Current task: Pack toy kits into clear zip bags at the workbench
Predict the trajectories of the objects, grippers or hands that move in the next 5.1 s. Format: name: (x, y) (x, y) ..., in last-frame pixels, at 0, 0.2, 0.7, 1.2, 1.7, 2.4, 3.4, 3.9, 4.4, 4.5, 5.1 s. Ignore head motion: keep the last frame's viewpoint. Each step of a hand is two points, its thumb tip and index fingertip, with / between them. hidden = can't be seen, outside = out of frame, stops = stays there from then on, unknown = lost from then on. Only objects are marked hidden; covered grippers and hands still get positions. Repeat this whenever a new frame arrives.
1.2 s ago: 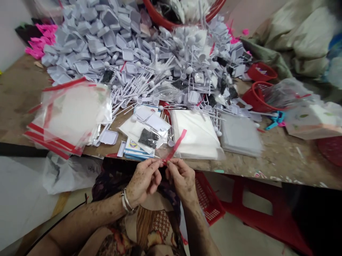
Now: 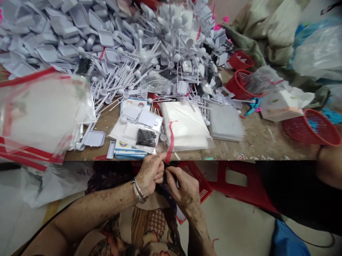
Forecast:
red adhesive backing strip: (171, 142) (170, 142) (169, 139) (169, 139) (165, 135) (165, 138) (164, 138) (162, 139) (160, 141) (158, 143) (159, 140)
left hand: (170, 153)/(158, 166) (170, 156)/(163, 165) (169, 157)/(162, 165) (170, 154)/(164, 163) (170, 155)/(167, 164) (166, 157)/(161, 171) (165, 157)/(162, 171) (164, 157)/(160, 172) (156, 157)/(155, 169) (152, 157)/(149, 171) (156, 159)/(160, 157)
right hand: (170, 172)/(166, 171) (174, 167)/(172, 165) (167, 164)/(164, 160) (167, 168)/(161, 162) (167, 158)/(164, 158) (168, 161)/(164, 163) (167, 159)/(164, 161) (167, 161)/(164, 158) (180, 162)/(178, 160) (188, 164)/(186, 162) (160, 159)/(157, 159)

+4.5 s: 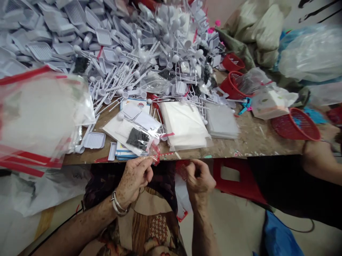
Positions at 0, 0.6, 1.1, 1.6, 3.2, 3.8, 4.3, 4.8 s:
clear bag filled with toy kit: (133, 127) (132, 129) (129, 128) (130, 129) (121, 126) (115, 135) (117, 127) (123, 117)
left hand: (155, 158)/(152, 172) (159, 159)/(162, 157) (158, 157)/(161, 162) (154, 159)/(157, 169) (113, 163)/(113, 171) (104, 167)/(111, 159) (107, 136)/(111, 140) (132, 133)/(133, 119)
right hand: (189, 163)/(187, 161) (162, 160)/(158, 159) (160, 162)/(158, 161) (162, 162)/(157, 162) unknown

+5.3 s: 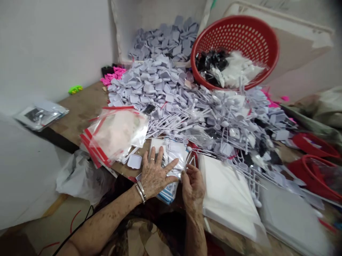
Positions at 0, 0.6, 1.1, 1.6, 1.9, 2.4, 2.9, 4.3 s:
clear bag filled with toy kit: (168, 156) (110, 152) (26, 117) (32, 111) (71, 117) hidden hidden hidden
left hand: (177, 178)/(179, 158) (114, 152)/(120, 157) (24, 117)/(29, 119) (50, 121)/(38, 112) (146, 174)/(154, 166) (162, 189)/(167, 174) (165, 194)/(167, 174) (169, 190)/(173, 184)
right hand: (184, 170)/(187, 165) (159, 161)/(172, 145) unknown

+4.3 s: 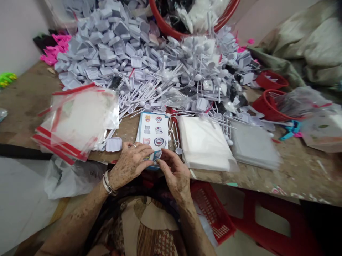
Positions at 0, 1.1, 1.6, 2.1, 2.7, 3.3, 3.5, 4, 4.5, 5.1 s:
left hand: (153, 160)/(155, 153) (145, 164)/(150, 155) (143, 152)/(142, 153) (143, 148)/(139, 151) (146, 156)/(153, 148) (152, 155)/(163, 147) stops
right hand: (161, 160)/(161, 150) (167, 163)/(159, 158) (165, 157)/(167, 151) (164, 155)/(165, 152) (151, 165)/(150, 150) (211, 162)/(208, 145) (208, 155)/(199, 140) (219, 154)/(209, 143) (220, 158)/(208, 153) (215, 157)/(200, 146)

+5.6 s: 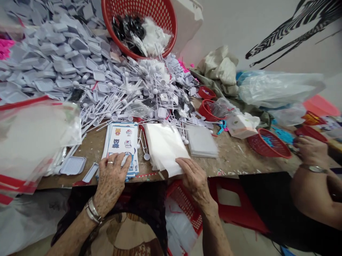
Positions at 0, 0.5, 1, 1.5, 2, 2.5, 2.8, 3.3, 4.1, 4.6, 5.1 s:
blue-bordered cartoon sticker sheet: (122, 143) (121, 143) (119, 153) (116, 166) (116, 166) (116, 166) (116, 166) (116, 166) (116, 166) (122, 163) (125, 160)
white paper sheet: (168, 148) (175, 156) (129, 149) (119, 157) (123, 151) (121, 153) (124, 152) (134, 132) (123, 139) (120, 145) (118, 144)
left hand: (120, 167)/(130, 157) (126, 165)/(135, 165) (102, 147)/(128, 145) (112, 156)/(117, 147) (107, 149)/(114, 141) (111, 153)/(116, 142) (112, 153)/(116, 144) (113, 149)/(113, 142) (109, 142)/(104, 130) (121, 169)/(125, 161) (122, 163)/(123, 163)
right hand: (185, 167)/(174, 158) (208, 175)/(195, 165) (151, 167)/(134, 158) (142, 156)/(143, 141) (140, 145)/(145, 134) (133, 148)/(141, 132) (135, 154)/(136, 150) (142, 142)/(144, 137) (138, 148)/(137, 146) (136, 150)/(138, 142) (130, 170)/(126, 164)

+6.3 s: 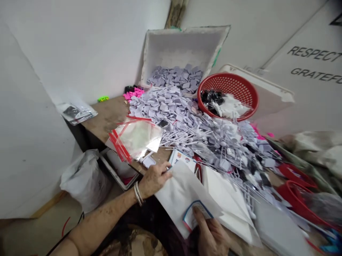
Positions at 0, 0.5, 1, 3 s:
blue-bordered cartoon sticker sheet: (196, 215) hidden hidden (220, 222)
white paper sheet: (184, 196) hidden hidden (203, 218)
left hand: (169, 172)/(173, 170) (148, 131)/(146, 127) (174, 137)/(174, 142) (186, 131)/(188, 130)

